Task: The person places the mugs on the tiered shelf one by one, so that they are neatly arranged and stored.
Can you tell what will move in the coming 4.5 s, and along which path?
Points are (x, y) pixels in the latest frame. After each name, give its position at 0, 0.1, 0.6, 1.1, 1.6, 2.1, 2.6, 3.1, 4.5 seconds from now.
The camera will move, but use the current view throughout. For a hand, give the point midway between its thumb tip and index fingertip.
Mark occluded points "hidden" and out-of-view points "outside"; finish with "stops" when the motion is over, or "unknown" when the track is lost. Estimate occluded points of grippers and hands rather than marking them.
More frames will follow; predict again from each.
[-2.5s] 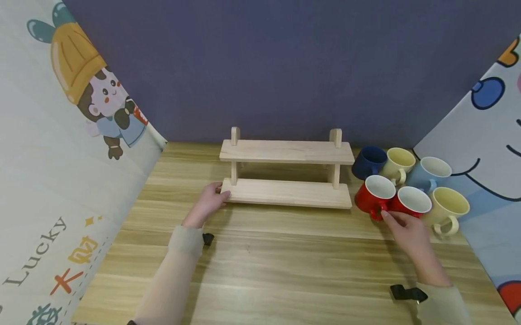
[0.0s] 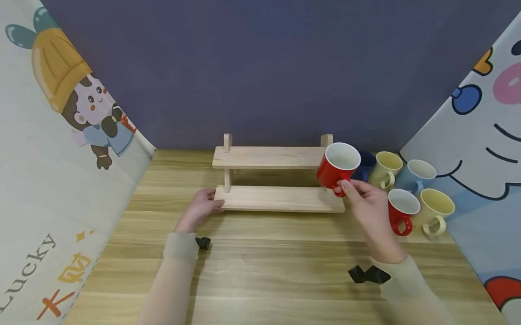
red mug with white interior: (338, 166) (328, 163) (283, 149) (254, 142) (246, 142) stops
right hand: (344, 182) (334, 178) (284, 163) (252, 153) (241, 151) (242, 152) (261, 150) (290, 152) (399, 190)

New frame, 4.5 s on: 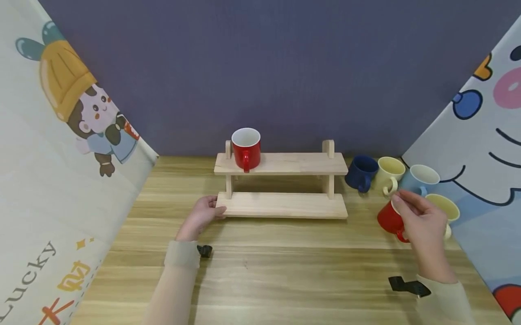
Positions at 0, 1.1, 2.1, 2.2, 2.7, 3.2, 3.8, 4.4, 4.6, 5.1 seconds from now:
red mug with white interior: (393, 217) (393, 217) (401, 215) (401, 215) (400, 214) (391, 196) (352, 167) (306, 153) (294, 150) (283, 148)
right hand: (402, 195) (424, 226) (409, 230) (409, 230) (409, 226) (401, 212) (362, 182) (313, 164) (299, 161) (284, 155)

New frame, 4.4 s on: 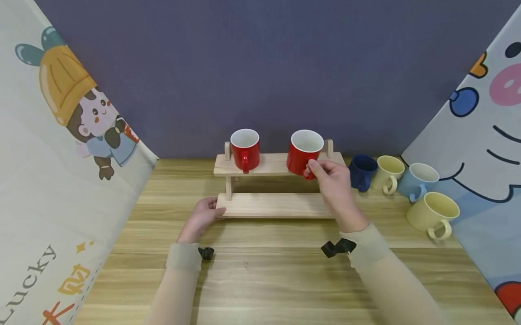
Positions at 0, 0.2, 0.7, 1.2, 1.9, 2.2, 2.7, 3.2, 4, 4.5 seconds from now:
red mug with white interior: (304, 153) (293, 151) (281, 148) stops
right hand: (311, 164) (298, 161) (282, 155) (278, 158) (278, 158) (282, 159) (307, 160) (338, 165) (394, 178) (426, 192)

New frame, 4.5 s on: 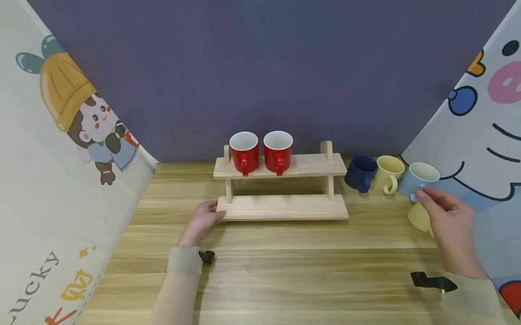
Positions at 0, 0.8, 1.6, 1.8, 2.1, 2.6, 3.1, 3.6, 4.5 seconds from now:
pale yellow mug: (422, 216) (422, 216) (434, 212) (434, 211) (434, 211) (432, 211) (418, 199) (389, 176) (325, 150)
right hand: (427, 191) (468, 221) (458, 227) (455, 225) (448, 226) (444, 223) (429, 210) (401, 188) (329, 156)

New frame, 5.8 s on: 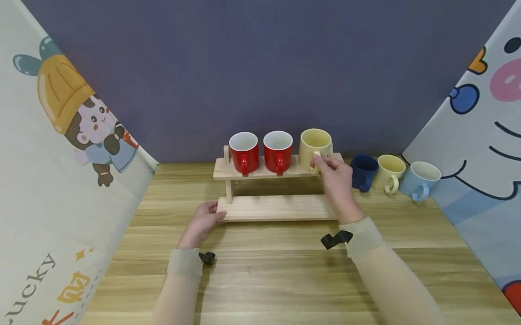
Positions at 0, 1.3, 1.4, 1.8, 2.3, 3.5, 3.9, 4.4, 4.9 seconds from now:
dark blue mug: (363, 172) (363, 172) (363, 172) (363, 172) (363, 172) (362, 173) (366, 170) (373, 168) (371, 178)
right hand: (317, 157) (370, 162) (375, 163) (382, 170) (377, 178) (370, 179) (374, 176) (381, 178) (378, 193)

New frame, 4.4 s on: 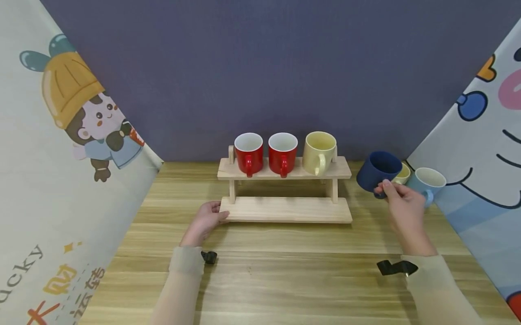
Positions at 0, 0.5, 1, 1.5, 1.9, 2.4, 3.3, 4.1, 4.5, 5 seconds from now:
dark blue mug: (379, 172) (376, 182) (334, 197) (292, 198) (266, 202) (251, 201) (248, 198) stops
right hand: (386, 182) (382, 197) (341, 215) (297, 218) (268, 222) (250, 220) (246, 215) (302, 200) (376, 181) (412, 182)

